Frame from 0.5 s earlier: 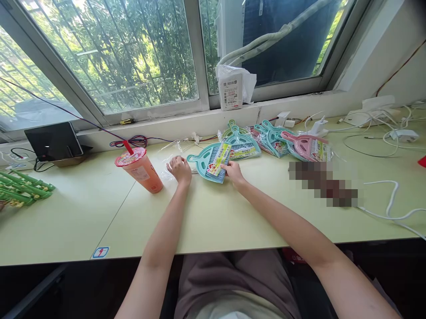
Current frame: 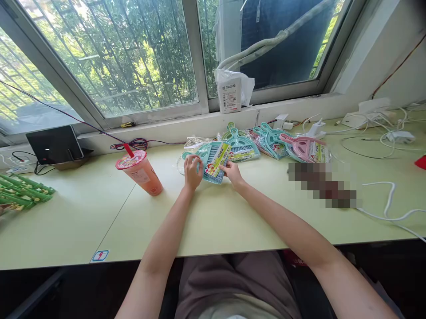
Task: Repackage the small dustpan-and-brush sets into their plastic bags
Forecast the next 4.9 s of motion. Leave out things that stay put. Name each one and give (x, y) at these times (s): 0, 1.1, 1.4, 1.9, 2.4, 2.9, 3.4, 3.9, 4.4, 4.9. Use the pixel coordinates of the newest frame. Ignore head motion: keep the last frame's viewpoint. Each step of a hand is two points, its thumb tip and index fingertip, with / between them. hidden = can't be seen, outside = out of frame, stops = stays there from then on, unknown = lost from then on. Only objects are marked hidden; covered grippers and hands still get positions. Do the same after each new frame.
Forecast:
teal dustpan: (210, 161) (215, 151) (214, 152) (215, 152) (217, 152) (214, 152) (214, 151) (216, 150) (200, 151) (209, 160)
small teal brush: (210, 160) (216, 151) (215, 151) (216, 151) (218, 151) (215, 151) (215, 150) (216, 149) (201, 150) (209, 160)
colorful paper label card: (218, 159) (224, 157) (224, 158) (223, 157) (225, 159) (221, 156) (220, 155) (223, 156) (203, 156) (211, 167)
clear plastic bag: (194, 149) (201, 150) (201, 150) (203, 151) (207, 151) (206, 153) (208, 153) (211, 152) (199, 157) (207, 162)
left hand: (200, 162)/(202, 164) (212, 161)/(217, 161) (217, 165)/(212, 156) (218, 168)/(210, 157) (222, 171)/(216, 158) (219, 168)/(215, 159) (220, 168)/(217, 159) (215, 159)/(217, 157) (195, 160)/(195, 157) (202, 168)/(203, 166)
right hand: (218, 165)/(218, 163) (221, 161)/(223, 160) (222, 163)/(223, 161) (221, 163)/(223, 160) (229, 156)/(229, 158) (224, 160)/(226, 158) (224, 158)/(226, 156) (224, 157)/(227, 155) (232, 158)/(224, 153) (225, 158)/(225, 161)

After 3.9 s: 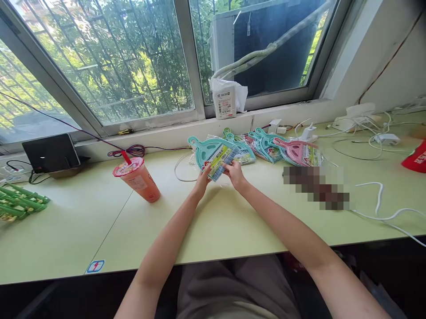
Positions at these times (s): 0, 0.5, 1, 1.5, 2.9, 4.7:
teal dustpan: (212, 155) (197, 156) (205, 165) (208, 166) (248, 155) (237, 150)
small teal brush: (213, 154) (198, 156) (205, 165) (208, 165) (248, 154) (238, 149)
colorful paper label card: (220, 161) (200, 161) (208, 172) (213, 172) (252, 164) (240, 155)
clear plastic bag: (208, 158) (196, 162) (203, 167) (208, 168) (248, 158) (237, 152)
left hand: (212, 164)/(214, 162) (192, 165)/(192, 162) (199, 173)/(201, 171) (207, 179)/(206, 176) (237, 168)/(236, 169) (229, 158)/(221, 154)
right hand: (221, 162)/(223, 160) (229, 163)/(220, 158) (221, 163)/(222, 166) (225, 163)/(224, 165) (261, 163)/(261, 160) unknown

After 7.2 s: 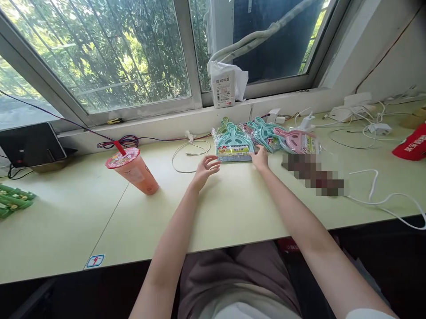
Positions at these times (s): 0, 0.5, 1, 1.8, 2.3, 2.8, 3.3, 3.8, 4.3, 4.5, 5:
teal dustpan: (234, 143) (228, 144) (220, 150) (219, 151) (219, 150) (219, 150) (219, 150) (216, 151) stops
small teal brush: (234, 142) (228, 144) (220, 149) (219, 150) (219, 149) (219, 149) (219, 149) (216, 150) stops
colorful paper label card: (234, 152) (229, 153) (223, 156) (221, 155) (220, 155) (221, 155) (220, 154) (218, 156) stops
clear plastic bag: (234, 144) (228, 146) (220, 152) (219, 152) (218, 152) (219, 152) (218, 151) (216, 152) stops
left hand: (220, 169)/(215, 158) (210, 159)/(205, 154) (192, 155)/(188, 155) (195, 157)/(189, 155) (193, 157)/(188, 156) (196, 157)/(191, 156) (198, 158)/(193, 157) (201, 159)/(196, 157) (201, 159)/(198, 157) (200, 159)/(196, 158) (197, 152)/(202, 155)
right hand: (250, 152)/(254, 146) (249, 145)/(251, 141) (241, 147)/(243, 146) (240, 148)/(241, 145) (240, 148)/(240, 145) (241, 148)/(241, 145) (240, 148)/(241, 146) (239, 148)/(239, 147) stops

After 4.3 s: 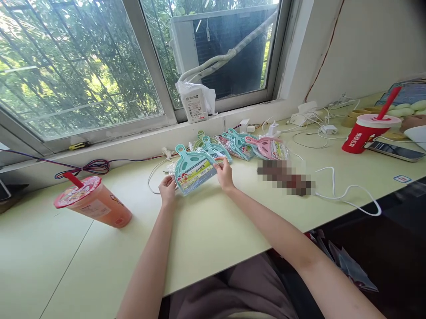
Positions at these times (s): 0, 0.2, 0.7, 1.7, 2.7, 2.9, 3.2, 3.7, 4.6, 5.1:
teal dustpan: (193, 168) (193, 168) (192, 170) (184, 166) (190, 172) (189, 175) (192, 178) (202, 173) (201, 164) (193, 170)
small teal brush: (193, 167) (193, 167) (191, 169) (184, 165) (190, 171) (189, 174) (193, 177) (203, 172) (202, 163) (194, 169)
colorful paper label card: (196, 174) (195, 173) (195, 176) (189, 171) (197, 177) (196, 178) (201, 178) (209, 172) (210, 163) (201, 171)
clear plastic bag: (193, 170) (191, 170) (187, 172) (178, 172) (176, 174) (168, 176) (165, 178) (165, 186) (144, 179) (138, 189)
left hand: (178, 178)/(175, 177) (178, 179)/(173, 178) (172, 172)/(179, 174) (172, 173)/(170, 172) (167, 172)/(174, 172) (162, 173)/(168, 171) (153, 174)/(153, 171) (160, 178)/(157, 180) (152, 179)/(156, 177) (187, 174)/(188, 176)
right hand: (214, 163)/(215, 161) (214, 164)/(215, 162) (213, 165)/(214, 163) (199, 174)/(200, 179) (199, 173)/(206, 167) (197, 174)/(203, 168) (202, 175)/(204, 165) (212, 168)/(214, 161) (214, 161)/(219, 156) (205, 166)/(209, 164)

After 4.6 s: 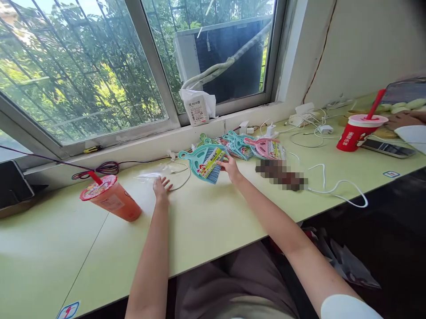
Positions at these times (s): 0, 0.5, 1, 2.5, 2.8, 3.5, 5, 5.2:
teal dustpan: (203, 163) (196, 169) (163, 170) (168, 167) (183, 190) (187, 196) (202, 194) (202, 194)
small teal brush: (204, 162) (197, 168) (169, 168) (209, 164) (232, 182) (230, 186) (202, 192) (202, 192)
colorful paper label card: (211, 162) (203, 170) (214, 184) (215, 190) stops
left hand: (159, 177)/(163, 176) (190, 172)/(192, 175) (158, 177)/(163, 177) (152, 171)/(158, 175) (173, 180)/(171, 182) (175, 182)/(172, 185) (195, 181)/(198, 177) (195, 181)/(198, 179)
right hand: (215, 161)/(219, 156) (206, 165)/(210, 163) (214, 178)/(213, 173) (206, 162)/(207, 161) (221, 173)/(229, 174) (223, 178)/(229, 174) (200, 180)/(203, 178) unknown

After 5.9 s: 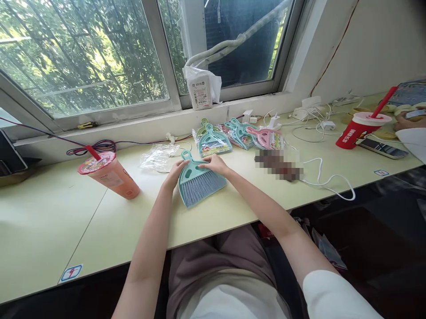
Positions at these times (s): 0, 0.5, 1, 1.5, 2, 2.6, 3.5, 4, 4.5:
teal dustpan: (200, 182) (197, 184) (193, 167) (187, 160) (189, 162) (194, 163) (193, 159) (193, 159) (199, 155)
small teal brush: (198, 180) (196, 182) (193, 167) (188, 160) (190, 162) (194, 161) (193, 158) (194, 158) (200, 155)
colorful paper label card: (215, 173) (215, 173) (215, 173) (219, 176) (214, 179) (202, 167) (201, 162) (201, 161) (203, 157)
left hand: (192, 162)/(193, 162) (190, 161)/(193, 162) (184, 164)/(183, 163) (181, 162)/(179, 159) (183, 163)/(180, 157) (197, 170)/(193, 157) (193, 167)/(186, 153) (194, 167)/(187, 153) (169, 169)/(172, 161)
right hand: (198, 168)/(198, 164) (196, 169)/(197, 166) (213, 168)/(210, 164) (214, 176)/(209, 165) (207, 176)/(209, 170) (201, 161)/(205, 160) (201, 161)/(204, 157) (203, 162)/(206, 156) (208, 158)/(210, 153)

